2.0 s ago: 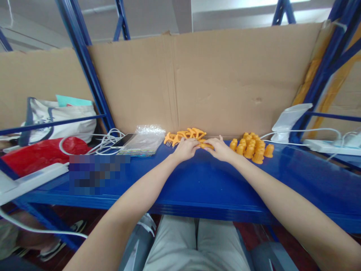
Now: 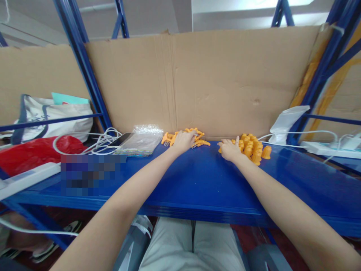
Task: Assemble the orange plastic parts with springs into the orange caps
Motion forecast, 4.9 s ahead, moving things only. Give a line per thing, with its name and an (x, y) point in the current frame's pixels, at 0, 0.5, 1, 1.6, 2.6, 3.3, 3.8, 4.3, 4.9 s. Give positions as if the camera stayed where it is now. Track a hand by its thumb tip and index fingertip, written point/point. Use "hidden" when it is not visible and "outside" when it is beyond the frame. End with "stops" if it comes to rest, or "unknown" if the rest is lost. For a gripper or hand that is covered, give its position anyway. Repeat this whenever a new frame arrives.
orange plastic cap: (221, 148) (222, 147) (222, 146) (222, 146) (221, 147) (212, 149) stops
orange T-handle with metal spiral: hidden hidden hidden hidden hidden hidden (181, 132) (188, 143) (188, 148)
left hand: (193, 136)/(195, 135) (195, 138)/(195, 138) (195, 145)/(195, 144) (186, 150)/(190, 148) (199, 153)/(199, 150) (200, 150)/(202, 147) (185, 130)/(184, 124) (190, 145)/(192, 134) (189, 148)/(194, 147)
right hand: (223, 149)/(216, 146) (214, 152)/(209, 146) (212, 154)/(208, 153) (211, 155)/(207, 152) (220, 148)/(220, 144) (210, 151)/(209, 143) stops

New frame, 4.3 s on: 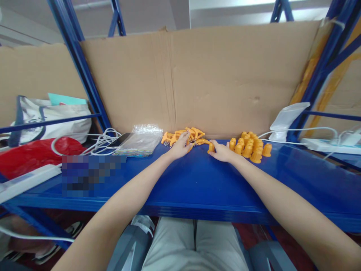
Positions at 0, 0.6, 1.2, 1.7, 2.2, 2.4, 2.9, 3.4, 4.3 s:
orange plastic cap: (212, 148) (211, 148) (210, 147) (212, 147) (211, 148) (210, 147) (210, 148) (206, 149) (202, 148)
orange T-handle with metal spiral: (188, 142) (188, 147) (192, 148) (195, 148) (192, 151) (192, 151) (193, 151) (194, 149) (192, 148)
left hand: (190, 144)/(191, 134) (189, 148)/(194, 146) (191, 150)/(198, 139) (192, 152)/(200, 138) (189, 153)/(192, 154) (189, 152)/(191, 154) (191, 153)/(193, 153) (194, 150)/(194, 151) (192, 149)/(192, 151)
right hand: (209, 151)/(208, 141) (208, 151)/(209, 141) (209, 149)/(209, 147) (212, 151)/(211, 145) (211, 151)/(206, 147) (210, 151)/(205, 145) (210, 150)/(203, 146) (204, 151)/(197, 145) (206, 147)/(203, 145)

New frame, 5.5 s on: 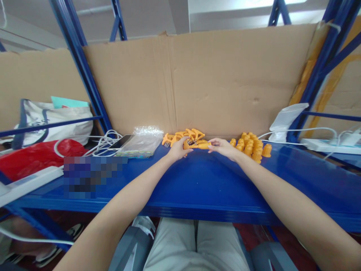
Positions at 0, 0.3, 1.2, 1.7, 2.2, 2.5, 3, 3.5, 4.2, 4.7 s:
right hand: (207, 146)/(206, 144) (206, 142)/(209, 149) (207, 146)/(208, 144) (206, 146)/(207, 144) (206, 140)/(210, 151) (208, 139)/(210, 152) (207, 139)/(211, 153) (206, 140)/(207, 149) stops

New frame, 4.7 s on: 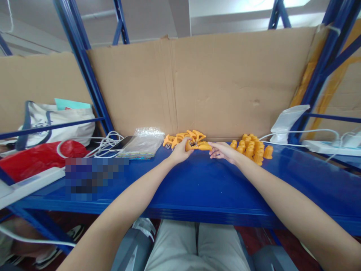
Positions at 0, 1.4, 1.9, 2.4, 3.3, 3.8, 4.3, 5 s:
orange plastic cap: (205, 148) (222, 145) stops
orange plastic cap: (234, 145) hidden hidden hidden (213, 151) stops
orange T-handle with metal spiral: (190, 147) (218, 142) stops
orange T-handle with metal spiral: hidden hidden hidden hidden hidden (182, 138) (186, 153) (189, 153)
left hand: (192, 150)/(191, 141) (193, 153)/(196, 145) (193, 154)/(196, 147) (194, 157)/(194, 153) (195, 143)/(197, 144) (184, 128)/(185, 129) (190, 140)/(188, 145) (192, 153)/(190, 155)
right hand: (207, 142)/(209, 149) (221, 148)/(222, 142) (227, 144)/(227, 142) (228, 149)/(227, 146) (210, 154)/(209, 147) (210, 154)/(210, 148) (211, 152)/(210, 147) (211, 150)/(211, 144)

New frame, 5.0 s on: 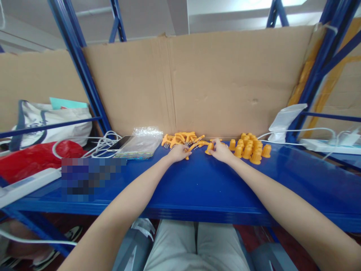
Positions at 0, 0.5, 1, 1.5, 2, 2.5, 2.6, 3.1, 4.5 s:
left hand: (191, 153)/(189, 154) (192, 154)/(191, 155) (192, 154)/(192, 154) (192, 153)/(190, 153) (191, 150)/(191, 147) (192, 149)/(192, 146) (192, 149)/(192, 146) (192, 150)/(192, 146) (198, 149)/(195, 147)
right hand: (210, 150)/(210, 144) (207, 152)/(207, 150) (213, 149)/(208, 146) (212, 149)/(205, 145) (208, 151)/(205, 143) (208, 145)/(208, 148) (208, 145)/(208, 147) (207, 147)/(209, 146) (209, 137)/(211, 146)

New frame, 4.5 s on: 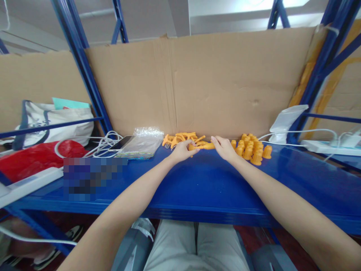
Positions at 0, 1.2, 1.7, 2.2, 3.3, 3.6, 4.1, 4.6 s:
orange plastic cap: (209, 146) (211, 147) (211, 147) (212, 148) (213, 147) (213, 139) (223, 139) hidden
orange T-handle with metal spiral: (192, 148) (193, 148) (194, 149) (195, 149) (194, 148) (196, 141) (214, 136) hidden
left hand: (199, 150)/(195, 148) (200, 150)/(196, 148) (200, 150)/(196, 146) (200, 151)/(197, 146) (198, 149)/(195, 146) (195, 146)/(194, 135) (197, 155)/(196, 151) (197, 154)/(197, 152)
right hand: (210, 137)/(212, 147) (213, 136)/(211, 148) (215, 137)/(211, 147) (214, 139)/(212, 150) (210, 141)/(211, 149) (214, 137)/(215, 138) (220, 141)/(220, 136) (219, 149)/(219, 146)

